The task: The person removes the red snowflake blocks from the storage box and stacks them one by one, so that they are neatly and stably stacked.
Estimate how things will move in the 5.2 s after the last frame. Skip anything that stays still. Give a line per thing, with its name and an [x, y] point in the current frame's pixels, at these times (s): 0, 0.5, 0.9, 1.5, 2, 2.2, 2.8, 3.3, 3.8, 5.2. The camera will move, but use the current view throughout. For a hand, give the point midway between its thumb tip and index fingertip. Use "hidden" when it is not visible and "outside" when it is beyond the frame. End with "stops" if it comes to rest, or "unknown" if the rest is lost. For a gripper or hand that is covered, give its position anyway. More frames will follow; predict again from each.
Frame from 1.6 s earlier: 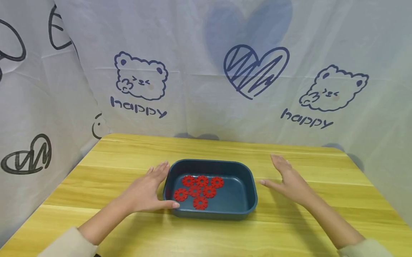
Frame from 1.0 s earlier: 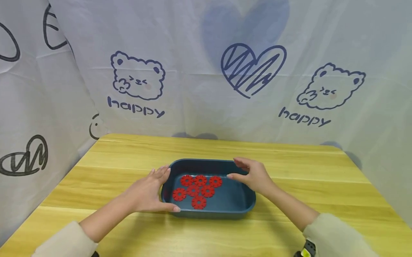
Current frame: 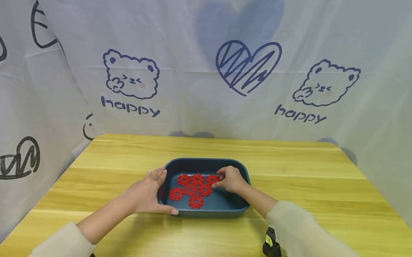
red snowflake block: [212, 181] [213, 181] [212, 180] [213, 179] [214, 175] [217, 174] [231, 174] [246, 176] [262, 183] [270, 197]
right hand: [213, 178] [213, 179] [212, 178] [212, 177] [212, 174] [216, 173] [229, 174] [244, 174] [259, 182] [267, 189]

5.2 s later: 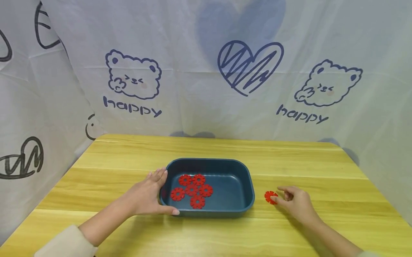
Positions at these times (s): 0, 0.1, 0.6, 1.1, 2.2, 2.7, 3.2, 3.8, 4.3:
red snowflake block: [206, 191] [206, 191] [206, 191] [206, 191] [206, 191] [206, 191] [206, 191] [210, 187] [215, 178]
right hand: [269, 189] [270, 184] [257, 172] [235, 169] [206, 181] [208, 187] [208, 188] [210, 184] [216, 178]

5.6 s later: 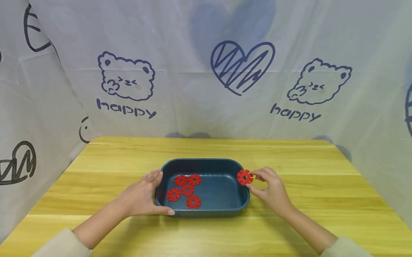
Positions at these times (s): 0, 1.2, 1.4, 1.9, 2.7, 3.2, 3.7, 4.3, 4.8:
red snowflake block: [245, 178] [268, 192] stops
right hand: [245, 178] [267, 192] [266, 192] [267, 193] [267, 194] [266, 193] [266, 193] [269, 177] [247, 169]

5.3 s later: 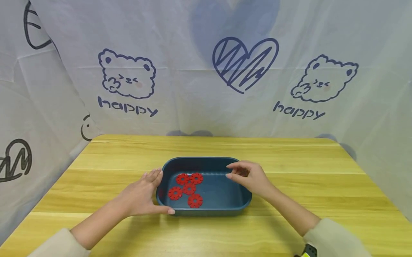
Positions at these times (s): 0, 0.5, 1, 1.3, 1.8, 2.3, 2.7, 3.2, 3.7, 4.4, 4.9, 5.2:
red snowflake block: [195, 201] [195, 201] [195, 201] [195, 201] [194, 202] [193, 201] [192, 201] [195, 200] [201, 196] [207, 188] [216, 184] [224, 183]
right hand: [224, 171] [204, 176] [197, 191] [197, 197] [199, 197] [198, 198] [198, 197] [200, 196] [203, 192] [210, 186] [219, 183] [227, 183]

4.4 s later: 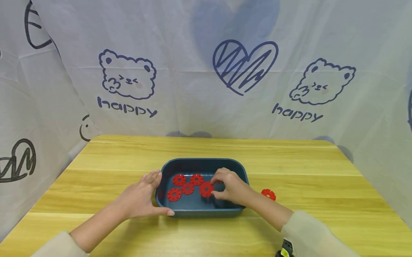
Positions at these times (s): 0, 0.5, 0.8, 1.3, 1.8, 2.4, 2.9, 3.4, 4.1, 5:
red snowflake block: [207, 189] [216, 185] [223, 184] [236, 182] [247, 182] [264, 183] [267, 190] [269, 194] stops
right hand: [210, 187] [219, 184] [227, 184] [239, 182] [249, 183] [266, 185] [267, 190] [269, 193] stops

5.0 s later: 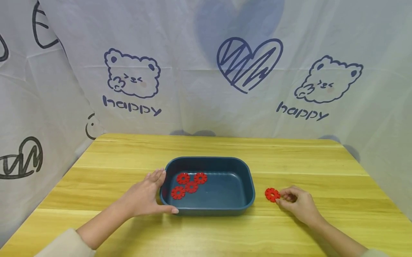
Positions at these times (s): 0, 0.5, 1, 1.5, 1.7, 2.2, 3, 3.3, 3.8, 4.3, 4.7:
right hand: [272, 194] [273, 194] [273, 194] [267, 175] [258, 170] [235, 164] [215, 160] [208, 161] [203, 167] [202, 176] [203, 176]

